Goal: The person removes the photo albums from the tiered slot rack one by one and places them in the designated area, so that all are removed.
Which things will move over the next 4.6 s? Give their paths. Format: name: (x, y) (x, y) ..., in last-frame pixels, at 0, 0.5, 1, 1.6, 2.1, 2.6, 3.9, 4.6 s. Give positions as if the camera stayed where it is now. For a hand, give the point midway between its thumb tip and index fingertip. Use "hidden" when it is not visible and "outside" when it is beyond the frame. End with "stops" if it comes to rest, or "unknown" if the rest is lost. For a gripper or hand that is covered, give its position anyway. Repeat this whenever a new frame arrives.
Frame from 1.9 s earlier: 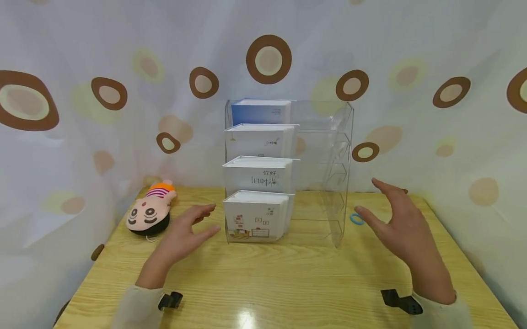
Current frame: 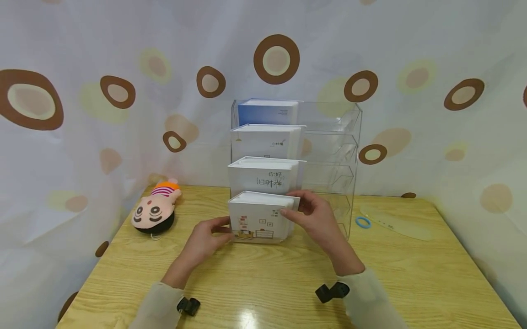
white photo album with living room illustration: (261, 219) (261, 220) (262, 220) (263, 218) (266, 216) (267, 215) (268, 224) (260, 264)
right hand: (290, 203) (290, 204) (290, 203) (292, 201) (296, 199) (298, 198) (302, 203) (290, 230)

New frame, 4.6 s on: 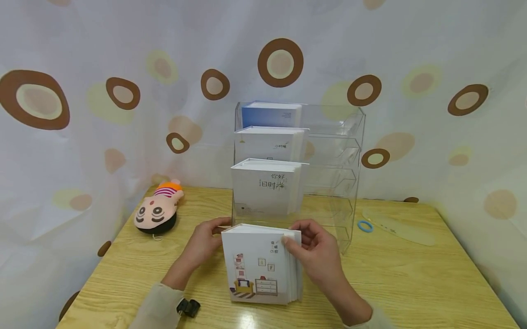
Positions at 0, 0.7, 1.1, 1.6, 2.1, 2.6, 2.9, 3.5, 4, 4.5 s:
white photo album with living room illustration: (261, 266) (253, 293) (251, 298) (247, 305) (242, 309) (237, 312) stops
right hand: (292, 232) (280, 245) (278, 252) (274, 261) (269, 269) (262, 272) (263, 273) (262, 277) (263, 277) (266, 265)

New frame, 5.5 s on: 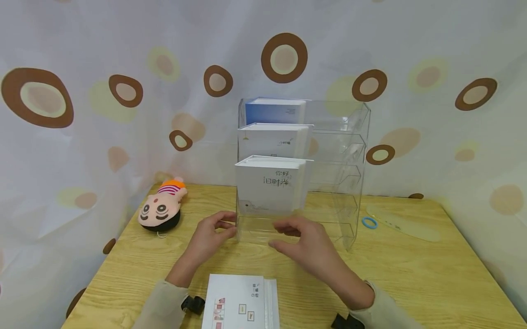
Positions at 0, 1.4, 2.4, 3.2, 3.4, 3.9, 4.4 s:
right hand: (278, 231) (317, 178) (301, 166) (294, 167) (294, 167) (295, 165) (298, 162)

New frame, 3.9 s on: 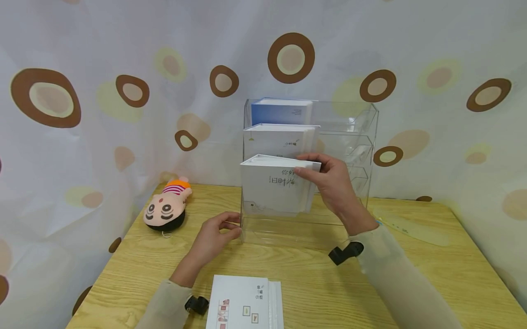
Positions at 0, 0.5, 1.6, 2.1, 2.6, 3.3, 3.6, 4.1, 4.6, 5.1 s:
white photo album with large Chinese lettering: (278, 186) (280, 183) (296, 179) (300, 205) (310, 234) (321, 268) (324, 287) (325, 293) (325, 299) (322, 305)
right hand: (300, 166) (303, 163) (320, 156) (324, 179) (333, 206) (343, 233) (343, 243) (345, 249) (343, 255) (339, 266)

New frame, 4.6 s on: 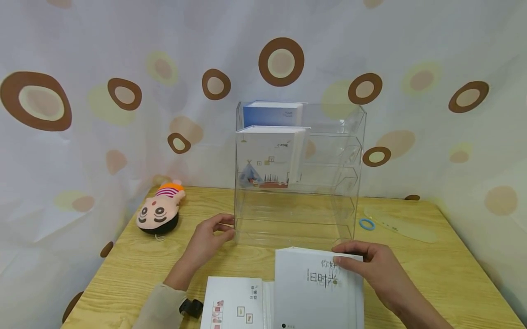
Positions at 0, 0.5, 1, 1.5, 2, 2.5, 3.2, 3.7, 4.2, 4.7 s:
white photo album with large Chinese lettering: (318, 296) (315, 302) (313, 300) (310, 311) stops
right hand: (335, 252) (331, 264) (328, 267) (322, 276) (324, 276) (323, 275) (323, 276) (323, 276) (323, 269) (321, 247)

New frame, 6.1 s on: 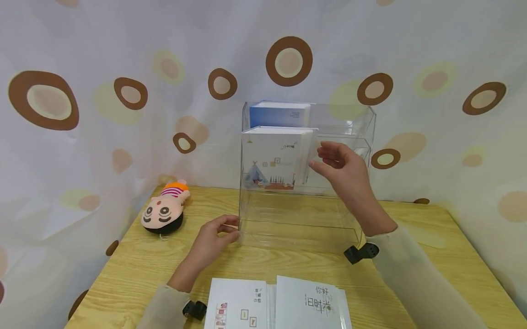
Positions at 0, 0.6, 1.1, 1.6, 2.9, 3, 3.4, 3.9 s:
white photo album with tent illustration: (277, 160) (277, 159) (277, 160) (277, 161) (280, 158) (280, 157) (282, 153) (290, 151)
right hand: (319, 154) (313, 143) (309, 137) (303, 134) (302, 131) (302, 131) (306, 128) (316, 124)

